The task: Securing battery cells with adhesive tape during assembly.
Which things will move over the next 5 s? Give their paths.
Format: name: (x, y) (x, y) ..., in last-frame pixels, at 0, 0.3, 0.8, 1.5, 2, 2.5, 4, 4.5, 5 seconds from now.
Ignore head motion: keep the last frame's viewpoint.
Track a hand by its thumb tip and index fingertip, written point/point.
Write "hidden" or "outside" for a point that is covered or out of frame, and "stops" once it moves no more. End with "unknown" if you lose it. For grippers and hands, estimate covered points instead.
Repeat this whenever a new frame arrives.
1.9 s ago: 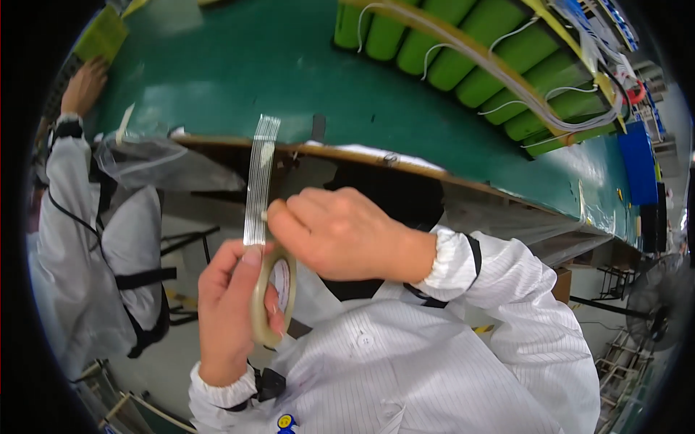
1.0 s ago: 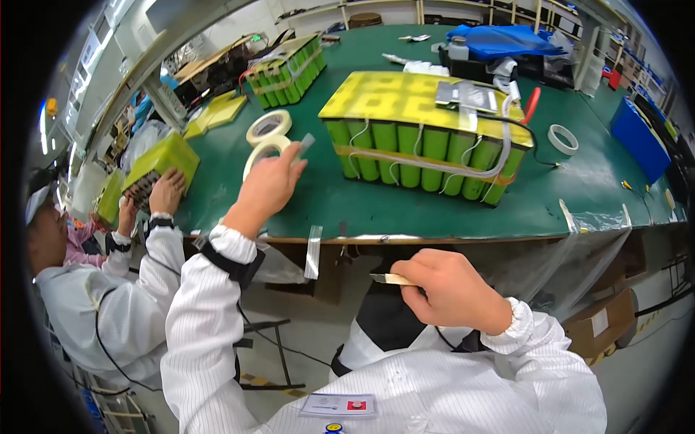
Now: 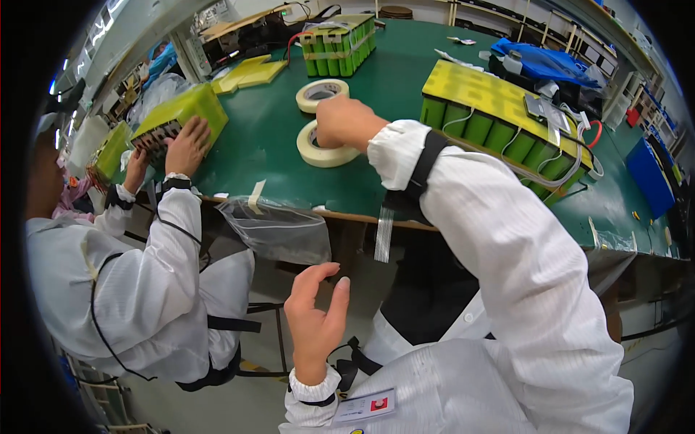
strip of clear filament tape: (384, 234) (384, 234) (385, 231) (406, 188) (467, 265) (487, 230) (628, 146) (622, 126) (618, 106)
left hand: (346, 282)/(337, 266) (351, 261)/(350, 254) (335, 239)/(355, 207) (339, 250)/(360, 213) (390, 244)/(398, 239) (472, 213)/(458, 215) (537, 176)/(519, 110) (541, 179)/(511, 112) (544, 180)/(508, 117)
right hand: (329, 138)/(333, 128) (382, 168)/(378, 158) (396, 244)/(391, 227) (408, 196)/(410, 192) (465, 275)/(489, 244) (500, 257)/(521, 237) (551, 172)/(622, 142) (554, 173)/(618, 140) (566, 168)/(614, 126)

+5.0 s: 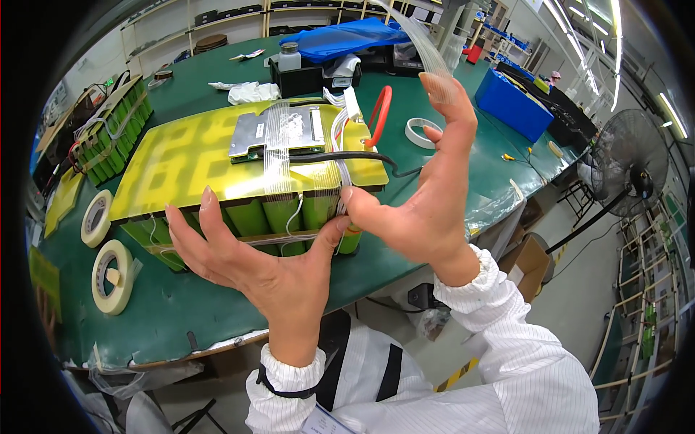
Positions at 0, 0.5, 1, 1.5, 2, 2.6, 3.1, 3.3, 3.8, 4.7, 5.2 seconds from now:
strip of clear filament tape: (419, 39) (364, 40) (376, 63) (398, 229) (406, 174) (387, 113) (416, 131) (412, 132) (421, 131) (414, 119) (407, 119)
left hand: (335, 216)/(205, 187) (341, 222)/(206, 199) (331, 216)/(192, 190) (320, 214)/(183, 197) (330, 217)/(202, 206) (316, 225)/(195, 198) (293, 229)/(171, 207) (294, 228)/(163, 209) (282, 223)/(153, 213) (274, 225)/(149, 217) (276, 231)/(159, 215)
right hand: (358, 188)/(428, 78) (344, 184)/(384, 74) (332, 167)/(373, 75) (428, 244)/(443, 187) (393, 233)/(426, 191) (336, 220)/(420, 146) (326, 222)/(415, 150) (320, 221)/(420, 144) (318, 225)/(424, 146) (319, 223)/(416, 141) (317, 223)/(410, 142)

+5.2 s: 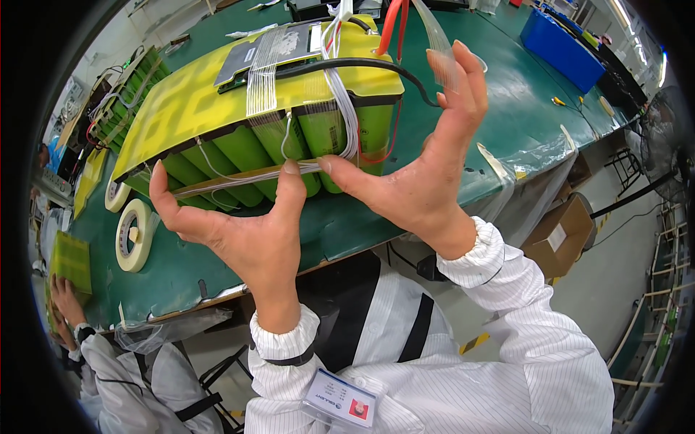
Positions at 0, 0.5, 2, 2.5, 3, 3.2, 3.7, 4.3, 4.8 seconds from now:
strip of clear filament tape: (432, 29) (430, 26) (409, 9) (421, 17) (410, 27) (417, 20) outside (425, 5) (423, 16)
left hand: (288, 165)/(157, 162) (292, 158)/(148, 172) (285, 148)/(133, 137) (285, 159)/(146, 141) (245, 178)/(120, 181) (179, 236)/(107, 259) (217, 207)/(121, 215) (248, 162)/(116, 166) (240, 167)/(117, 163)
right hand: (334, 154)/(437, 54) (335, 156)/(434, 55) (334, 157)/(433, 57) (340, 154)/(437, 53) (324, 158)/(424, 54) (322, 155)/(425, 50) (318, 155)/(421, 52) (321, 158)/(436, 54) (317, 172)/(446, 64)

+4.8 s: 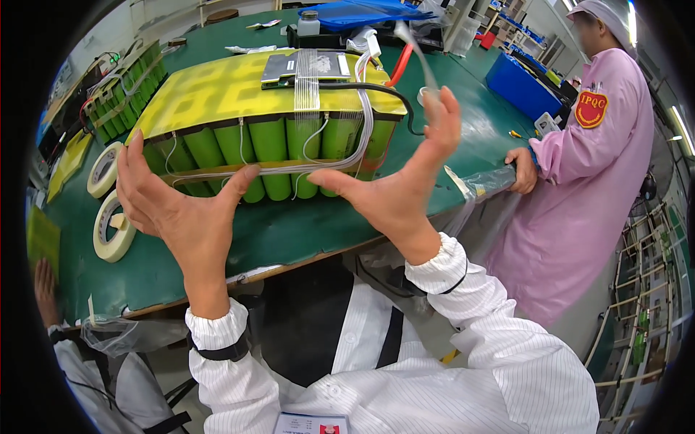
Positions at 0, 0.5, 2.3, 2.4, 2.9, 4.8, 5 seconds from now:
strip of clear filament tape: (421, 60) (437, 55) (359, 147) (351, 144) (359, 136) (343, 143) (344, 137)
left hand: (245, 164)/(138, 126) (280, 167)/(177, 122) (326, 150)/(244, 89) (325, 144)/(244, 84) (325, 135)/(240, 79) (306, 130)/(234, 59) (300, 127)/(228, 57)
right hand: (317, 176)/(433, 96) (334, 159)/(439, 91) (381, 154)/(380, 160) (372, 155)/(373, 160) (377, 146)/(381, 159) (362, 163)/(371, 164) (369, 150)/(368, 159)

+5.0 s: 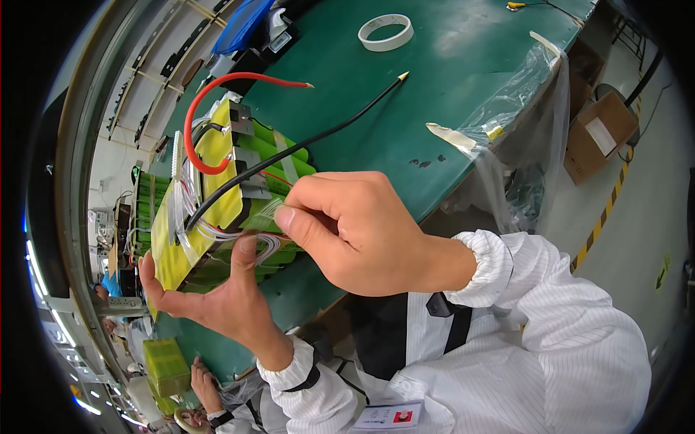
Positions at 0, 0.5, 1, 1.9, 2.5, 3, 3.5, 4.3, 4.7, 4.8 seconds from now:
strip of clear filament tape: (264, 216) (265, 215) (262, 210) (270, 219) (277, 212) (268, 207) (258, 204) (264, 196) (262, 208) (262, 209)
left hand: (232, 230)/(146, 256) (247, 227)/(142, 253) (238, 223)/(141, 248) (254, 220)/(143, 248) (249, 225)/(135, 261) (262, 209)/(135, 238) (251, 203)/(125, 223) (256, 203)/(135, 197) (266, 198)/(159, 181) (266, 193)/(162, 178)
right hand: (286, 220)/(296, 224) (285, 208)/(299, 227) (281, 198)/(302, 214) (317, 219)/(317, 219) (295, 229)/(294, 176) (293, 199)/(296, 190) (304, 204)/(286, 191) (302, 201)/(292, 189) (315, 193)/(299, 180) (318, 197)/(301, 183)

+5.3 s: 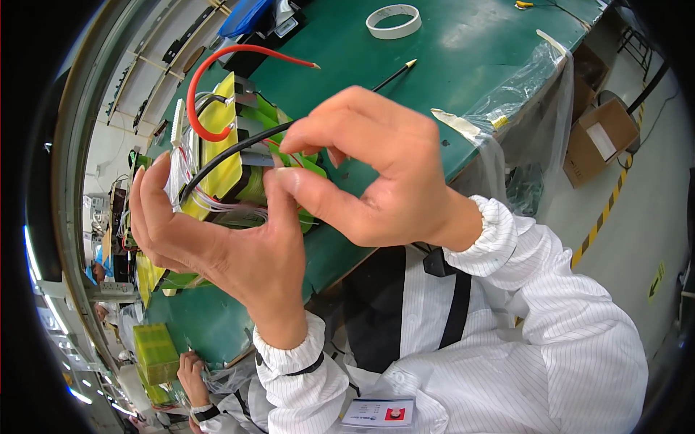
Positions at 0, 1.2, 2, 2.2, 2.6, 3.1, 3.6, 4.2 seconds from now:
strip of clear filament tape: (257, 184) (250, 180) (259, 183) (250, 192) (254, 187) (246, 178) (264, 183) (230, 222)
left hand: (265, 167)/(162, 150) (264, 177)/(145, 153) (227, 210)/(128, 214) (204, 250)/(125, 270) (215, 314)/(174, 328) (221, 312)/(192, 320) (237, 311)/(206, 320) (244, 307)/(212, 318)
right hand: (300, 167)/(289, 138) (300, 158)/(328, 142) (308, 206)/(314, 179) (296, 245)/(288, 180) (278, 271)/(288, 174) (257, 219)/(273, 149) (280, 206)/(263, 146) (269, 199)/(191, 164)

